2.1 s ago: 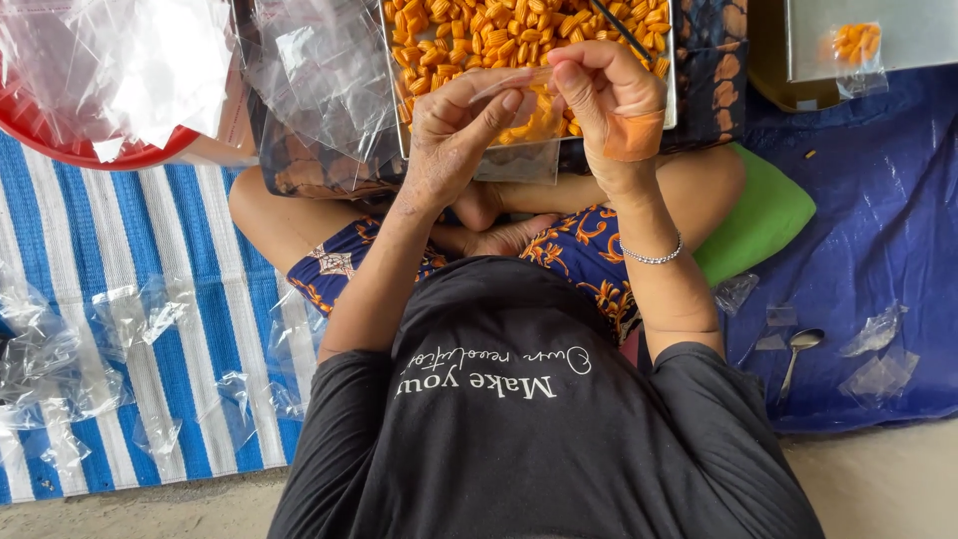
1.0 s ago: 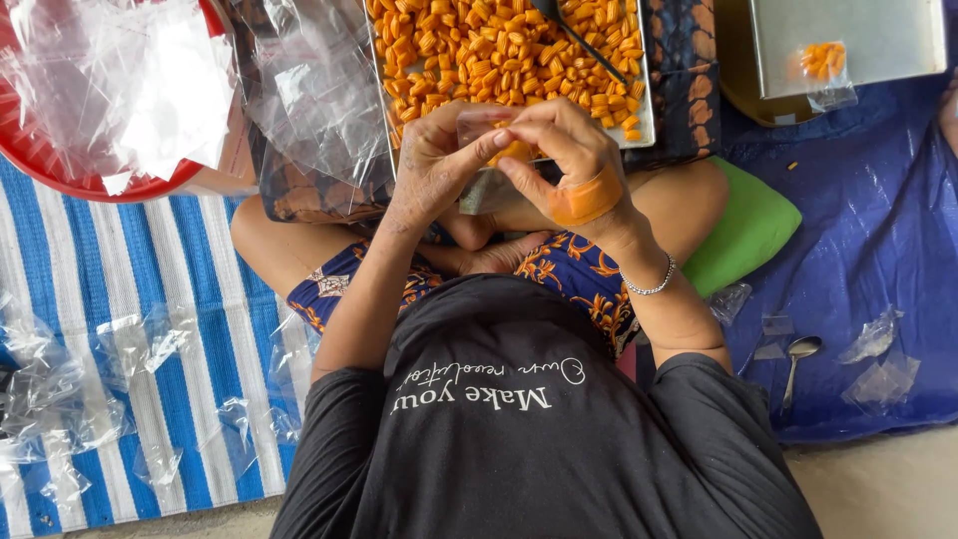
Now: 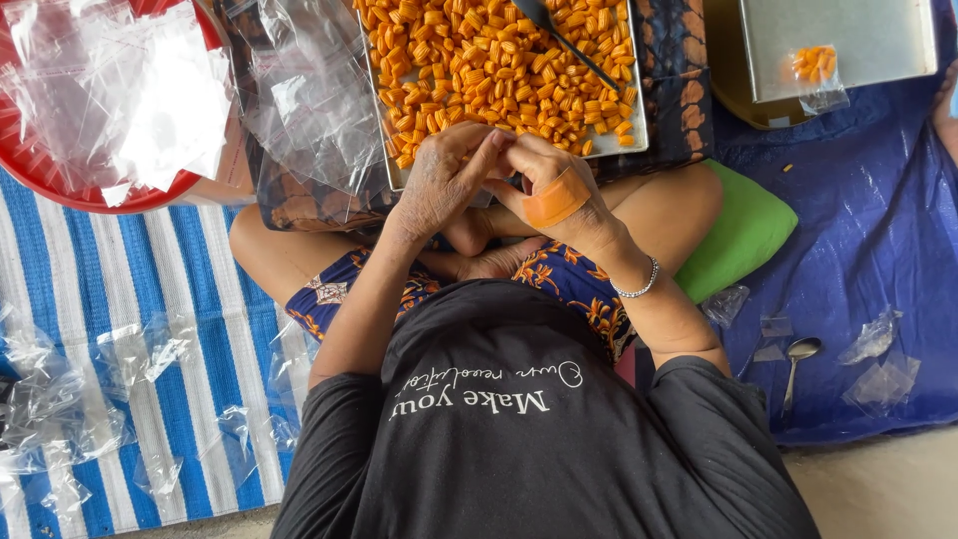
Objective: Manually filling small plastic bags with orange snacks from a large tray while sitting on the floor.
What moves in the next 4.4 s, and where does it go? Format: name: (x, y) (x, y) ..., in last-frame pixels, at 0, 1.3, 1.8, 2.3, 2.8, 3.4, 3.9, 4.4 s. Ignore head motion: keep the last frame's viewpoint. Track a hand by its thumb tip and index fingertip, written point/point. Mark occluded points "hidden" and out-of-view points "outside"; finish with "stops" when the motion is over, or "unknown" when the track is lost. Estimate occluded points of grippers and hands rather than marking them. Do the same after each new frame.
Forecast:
small clear plastic bag: (486, 177) (461, 111) (453, 124) (391, 103) (377, 95) (378, 96) (392, 80) (430, 49)
black plastic spoon: (561, 37) (561, 37) (561, 37) (565, 38) (570, 47) (576, 56) (540, 35) (515, 33)
left hand: (501, 136)/(514, 135) (471, 115)/(472, 50) (406, 79)/(423, 46) (325, 65)/(344, 39) (311, 57)/(328, 30) (316, 58)/(330, 37) (334, 43)/(347, 27) (372, 17)/outside
right hand: (481, 178)/(497, 174) (542, 129)/(470, 106) (540, 137)/(464, 110) (582, 42)/(599, 48) (596, 4)/(603, 25) (600, 68)/(600, 69) (564, 47)/(561, 57) (538, 45)/(535, 41)

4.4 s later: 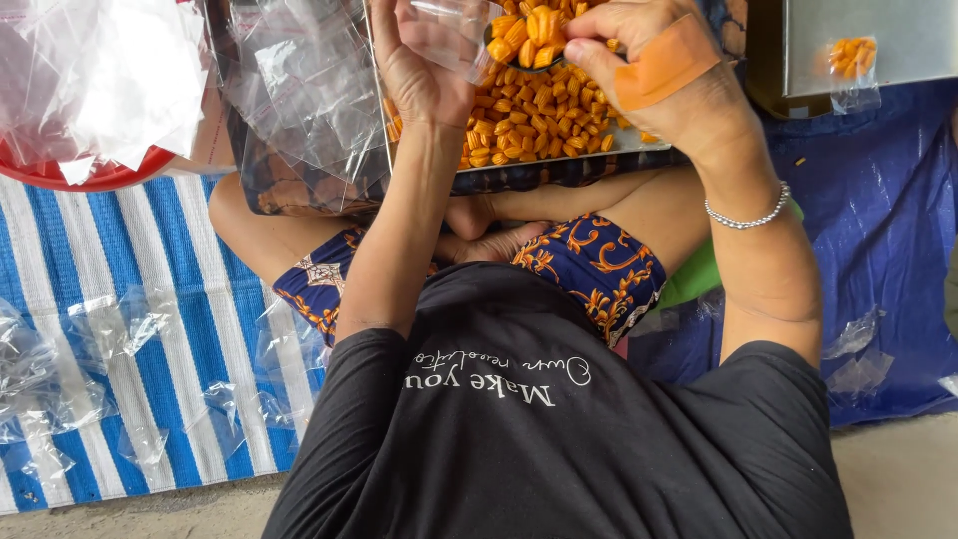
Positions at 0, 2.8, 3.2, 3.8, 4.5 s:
small clear plastic bag: (445, 30) (484, 17) (487, 18) (477, 20) (549, 65)
black plastic spoon: (554, 42) hidden hidden (589, 9) hidden
left hand: outside (453, 12)/outside (458, 23)/outside (459, 28)/outside (538, 60)/(549, 33)

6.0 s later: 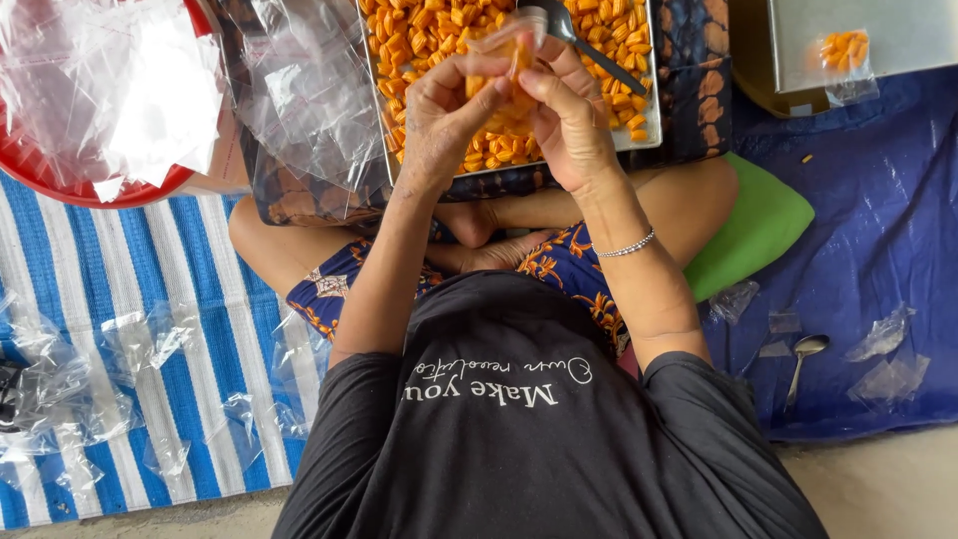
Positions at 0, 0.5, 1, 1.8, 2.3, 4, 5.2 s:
small clear plastic bag: (509, 67) (499, 91) (494, 90) (504, 87) (508, 97) hidden (836, 83)
left hand: (506, 84)/(508, 71) (502, 82)/(502, 74) (494, 80)/(486, 47) (478, 72)/(485, 49) (490, 92)/(500, 65) (314, 104)/(295, 45) unknown
right hand: (526, 75)/(521, 41) (523, 62)/(523, 34) (526, 53)/(514, 29) (522, 64)/(526, 32) (535, 75)/(541, 52) (903, 24)/(931, 14) (415, 82)/(428, 22)

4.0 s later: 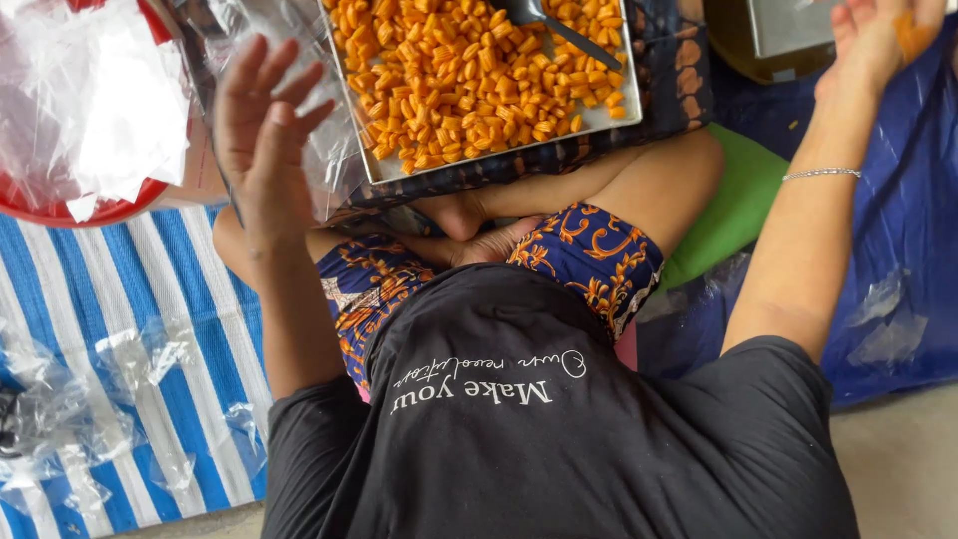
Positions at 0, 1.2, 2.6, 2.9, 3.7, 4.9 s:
small clear plastic bag: hidden hidden (444, 110) (446, 111) (465, 155) (443, 125)
right hand: outside (390, 75)/(397, 10) (475, 115)/(482, 55) (479, 110)/(487, 57) (492, 111)/(440, 104) (466, 127)/(456, 115)

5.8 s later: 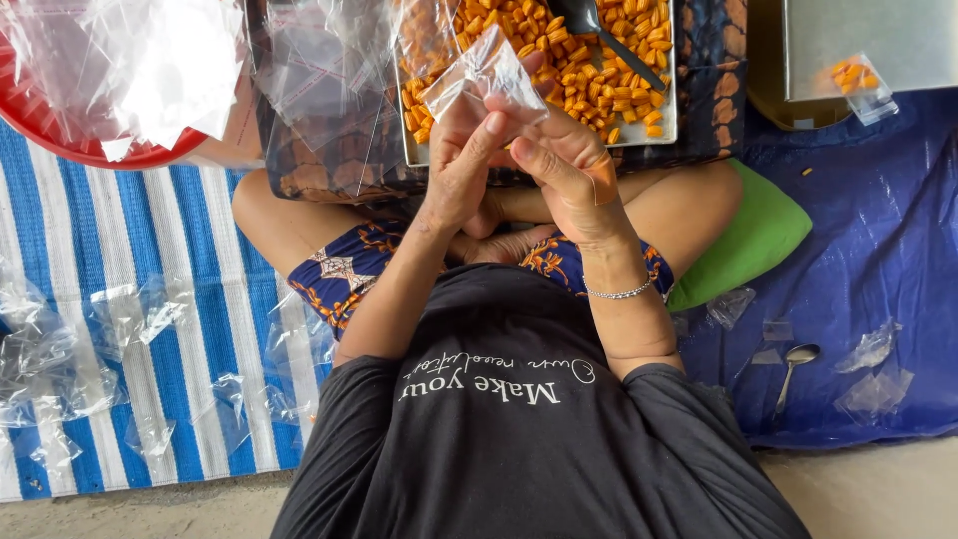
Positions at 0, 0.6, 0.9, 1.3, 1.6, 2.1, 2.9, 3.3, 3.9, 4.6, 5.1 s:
small clear plastic bag: (482, 82) (512, 99) (494, 113) (153, 186) (169, 261) (234, 264) stops
small clear plastic bag: hidden hidden hidden hidden hidden hidden (347, 60) (393, 65) (429, 34) (445, 183) (464, 177)
left hand: (498, 117)/(513, 72) (459, 130)/(466, 20) (452, 119)/(469, 39) (147, 196)/(124, 187) (126, 247)/(50, 279) (320, 124)/(313, 95) (383, 135)/(376, 103) (389, 135)/(382, 103) (340, 111)/(310, 65) (425, 165)/(439, 123) (460, 175)/(452, 134)
right hand: (515, 143)/(493, 100) (511, 124)/(480, 109) (502, 132)/(492, 113) (474, 61)/(461, 29) unknown

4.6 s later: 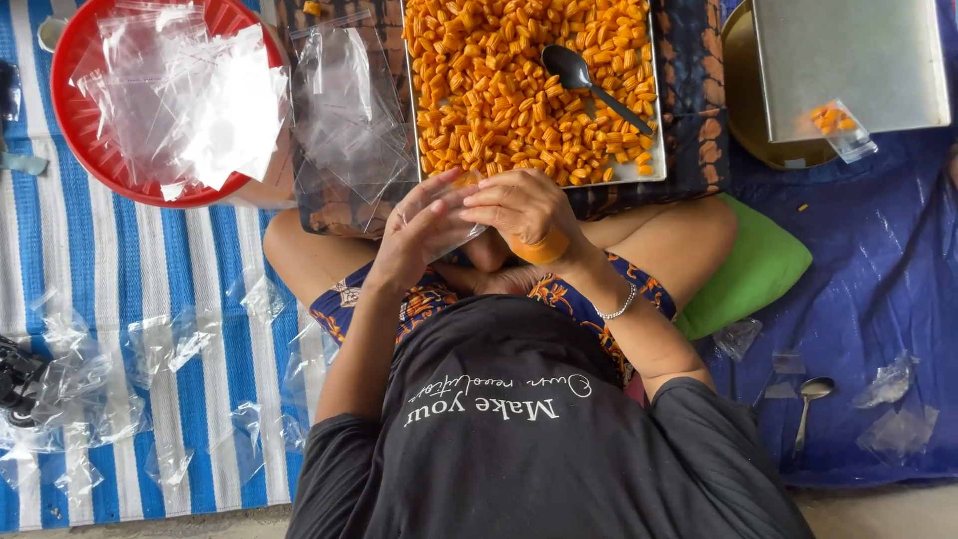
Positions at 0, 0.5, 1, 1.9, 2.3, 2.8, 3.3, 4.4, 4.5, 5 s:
small clear plastic bag: (454, 222) (471, 217) (475, 215) (479, 230) (495, 228) (484, 220) (472, 210) (457, 209) (451, 209) (419, 197)
left hand: (435, 206)/(449, 170) (467, 215)/(461, 179) (477, 222)/(464, 184) (457, 221)/(469, 177) (490, 224)/(505, 192) (469, 205)/(497, 183) (450, 231)/(446, 148) (422, 194)/(448, 156) (403, 189)/(433, 152) (362, 179)/(391, 142)
right hand: (482, 203)/(462, 216) (489, 213)/(485, 187) (485, 218)/(484, 212) (495, 225)/(501, 219) (499, 211)/(499, 199) (498, 223)/(480, 208) (504, 199)/(476, 197) (490, 234)/(454, 205) (503, 234)/(469, 211) (588, 101)/(597, 91)

